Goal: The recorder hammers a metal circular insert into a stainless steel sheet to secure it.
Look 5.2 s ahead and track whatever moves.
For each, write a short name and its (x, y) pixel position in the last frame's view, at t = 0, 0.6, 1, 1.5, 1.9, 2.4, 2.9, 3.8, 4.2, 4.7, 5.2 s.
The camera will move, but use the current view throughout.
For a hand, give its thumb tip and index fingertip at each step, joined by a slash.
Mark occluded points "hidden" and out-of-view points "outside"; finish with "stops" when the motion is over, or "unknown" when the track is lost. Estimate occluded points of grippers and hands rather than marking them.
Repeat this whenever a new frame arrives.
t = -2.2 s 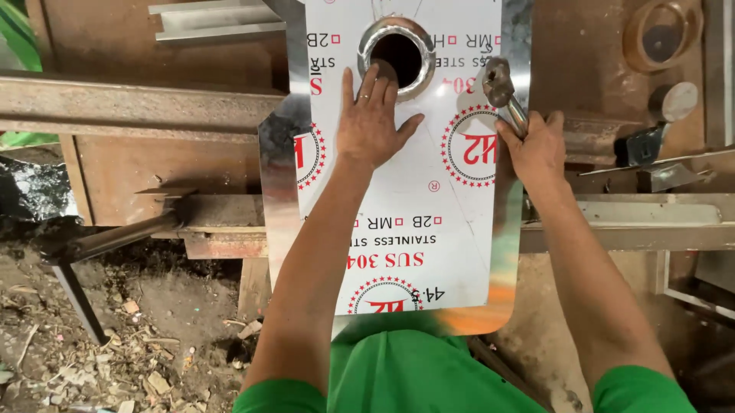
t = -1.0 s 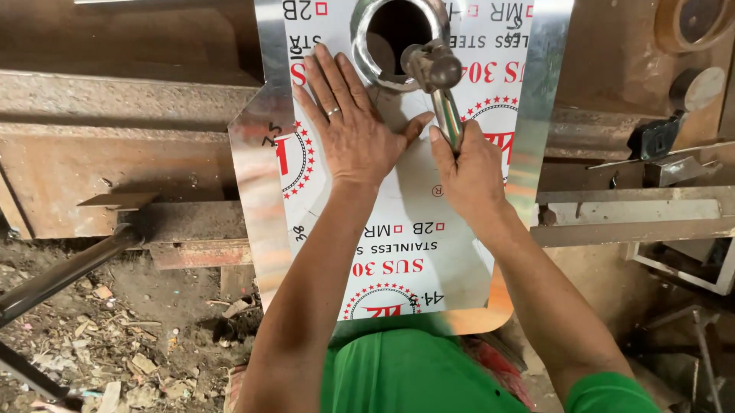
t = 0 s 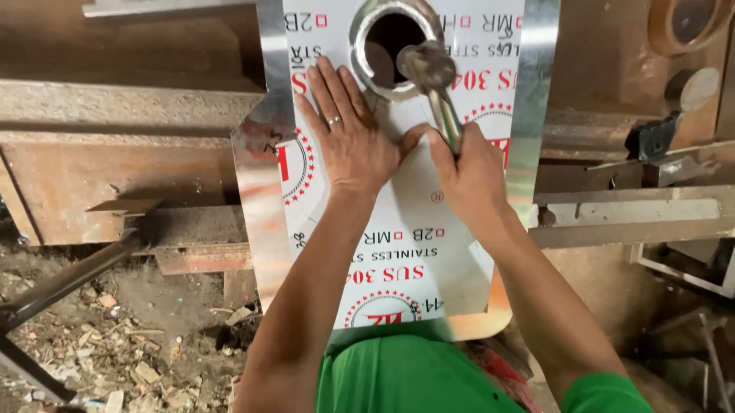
ball-peen hammer with metal handle: (441, 106) (428, 109) (424, 109) (437, 97) (421, 101) (486, 95) (418, 103) (485, 228) (509, 289) (531, 276) (541, 261)
stainless steel sheet with printed film and circular insert: (408, 172) (406, 173) (405, 172) (405, 166) (405, 171) (407, 165) (404, 170) (403, 164) (390, 178) (381, 170) (361, 183)
left hand: (428, 123)/(337, 70) (422, 126)/(336, 64) (417, 126)/(337, 64) (426, 117)/(336, 60) (414, 119)/(335, 61) (426, 120)/(333, 63) (412, 124)/(335, 60) (427, 119)/(334, 57) (280, 134)/(188, 131) (259, 142)/(242, 161) (220, 182)/(225, 214)
right hand: (434, 138)/(459, 155) (420, 136)/(443, 153) (428, 123)/(449, 139) (429, 133)/(452, 152) (414, 130)/(441, 145) (444, 130)/(465, 145) (413, 129)/(439, 145) (459, 242)/(480, 256) (490, 290)/(499, 290) (511, 268)/(518, 285) (515, 263)/(526, 278)

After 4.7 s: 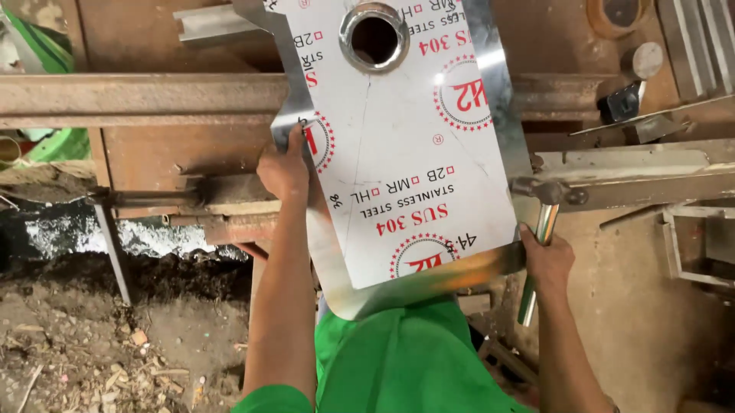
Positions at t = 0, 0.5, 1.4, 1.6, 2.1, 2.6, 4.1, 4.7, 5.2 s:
ball-peen hammer with metal handle: (544, 227) (550, 211) (546, 230) (553, 215) (602, 136) (604, 116) (375, 50) (388, 18) (374, 40)
stainless steel sheet with printed film and circular insert: (396, 143) (381, 156) (370, 141) (368, 142) (401, 108) (397, 85) (395, 43) (370, 52) (398, 34)
left hand: (301, 127)/(287, 150) (272, 162)/(274, 194) (269, 179)/(280, 208) (270, 186)/(286, 209) (327, 168)/(330, 193) (377, 92)/(344, 52) (380, 123)/(385, 83) (383, 119)/(386, 69) (382, 127)/(388, 85)
right hand: (524, 222)/(534, 240) (526, 216)/(541, 233) (515, 232)/(520, 243) (523, 216)/(529, 225) (569, 148)/(584, 157) (569, 130)/(588, 141) (372, 61)/(397, 73) (375, 32)/(391, 43) (369, 52)/(397, 67)

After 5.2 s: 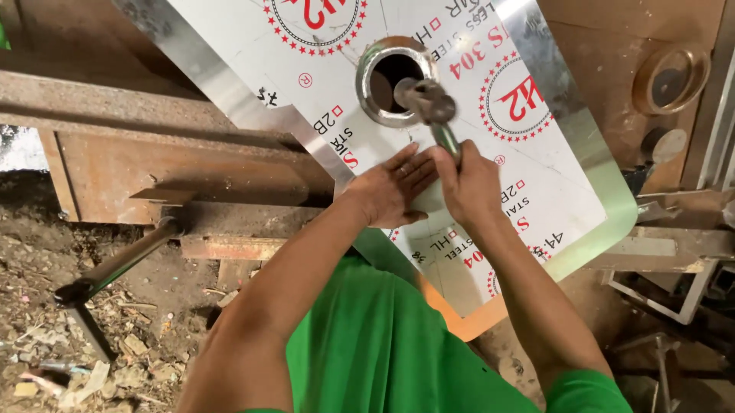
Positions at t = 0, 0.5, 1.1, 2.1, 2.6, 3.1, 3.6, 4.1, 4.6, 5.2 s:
ball-peen hammer with metal handle: (441, 131) (425, 128) (420, 132) (431, 135) (422, 135) (428, 129) (453, 124) (435, 126) (465, 175) (458, 260)
stainless steel sheet with printed film and circular insert: (465, 120) (452, 112) (453, 118) (456, 119) (455, 116) (456, 114) (426, 128) (466, 115) (444, 109) (441, 117)
left hand: (425, 216)/(439, 166) (422, 215)/(432, 164) (420, 218)/(427, 169) (424, 223)/(434, 174) (425, 221)/(435, 169) (424, 220)/(430, 176) (423, 221)/(435, 178) (422, 219)/(432, 176) (419, 214)/(436, 172) (413, 137)/(389, 89)
right hand: (435, 150)/(457, 161) (422, 147)/(445, 156) (420, 151)/(444, 159) (426, 155)/(450, 165) (418, 153)/(444, 166) (424, 150)/(449, 163) (441, 145)/(459, 156) (426, 149)/(447, 162) (446, 186)/(457, 200) (430, 289)/(470, 286)

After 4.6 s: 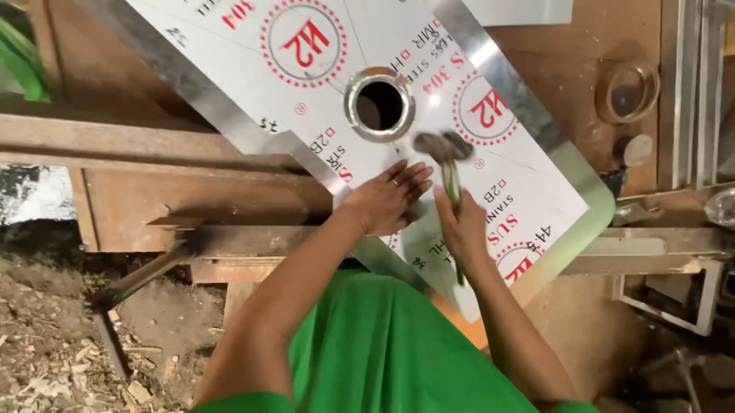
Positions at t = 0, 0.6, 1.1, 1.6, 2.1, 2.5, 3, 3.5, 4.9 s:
ball-peen hammer with metal handle: (450, 178) (451, 263) (492, 244) (511, 232) (505, 231) (471, 194) (625, 161) (604, 190) (542, 184)
stainless steel sheet with printed film and circular insert: (427, 120) (425, 128) (400, 127) (409, 126) (407, 111) (401, 119) (401, 123) (404, 123) (417, 95)
left hand: (411, 217)/(424, 178) (401, 146)/(377, 106) (392, 154)/(351, 102) (406, 153)/(359, 122) (417, 199)/(430, 158) (410, 206)/(426, 168) (409, 201)/(421, 162) (405, 206)/(419, 166) (401, 201)/(417, 168)
right hand: (434, 188)/(446, 202) (426, 293)/(464, 288) (470, 265)/(497, 243) (491, 248)/(501, 255) (485, 247)/(493, 250) (466, 215)/(488, 227) (592, 166)/(594, 179) (569, 203)/(573, 205) (348, 142)/(351, 122)

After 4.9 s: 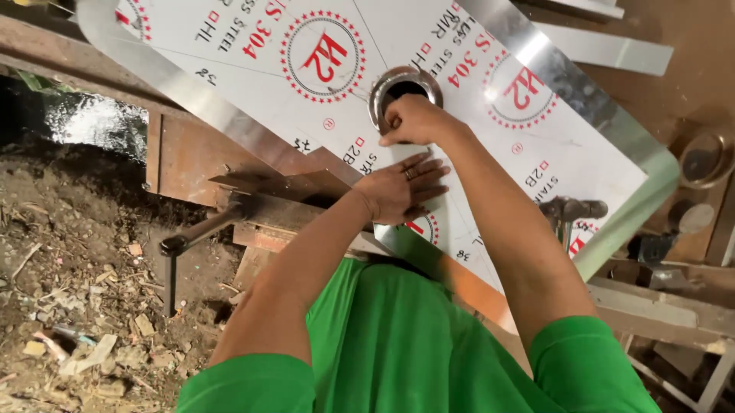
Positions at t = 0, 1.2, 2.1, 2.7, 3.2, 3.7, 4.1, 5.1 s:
ball-peen hammer with metal handle: (565, 225) (562, 233) (420, 141) (417, 139) (417, 134) (443, 135) (413, 135) (418, 127)
stainless steel sheet with printed film and circular insert: (462, 115) (448, 135) (448, 129) (447, 120) (452, 121) (410, 147) (448, 121) (455, 117)
left hand: (423, 212)/(445, 185) (419, 210)/(444, 183) (412, 208)/(434, 182) stops
right hand: (384, 146)/(391, 127) (540, 247)/(567, 255) (421, 154)/(440, 167) (417, 155)/(438, 166) (412, 149)/(431, 160) (429, 148)/(438, 164) (415, 151)/(435, 165) (410, 146)/(431, 154)

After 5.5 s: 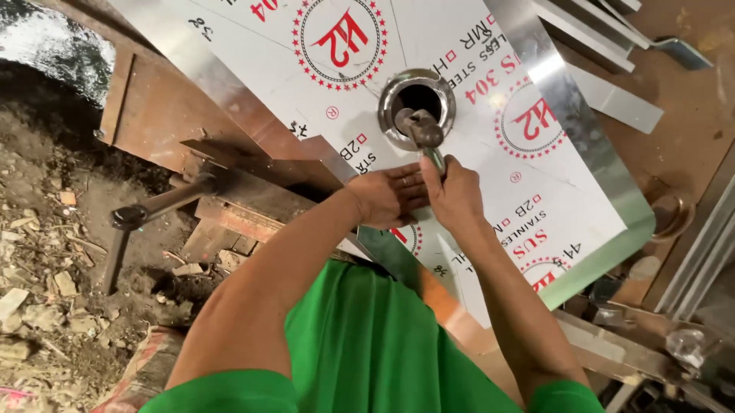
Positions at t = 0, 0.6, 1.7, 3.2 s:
ball-peen hammer with metal handle: (432, 151) (431, 139) (503, 258) (481, 254)
stainless steel sheet with printed film and circular insert: (466, 140) (472, 134) (476, 155) (467, 145)
left hand: (408, 219)/(431, 194) (400, 222)/(425, 196) (434, 225)/(459, 197) (435, 143)/(442, 99)
right hand: (422, 156)/(437, 169) (417, 152)/(436, 167) (498, 258)/(490, 275) (473, 261)/(477, 273)

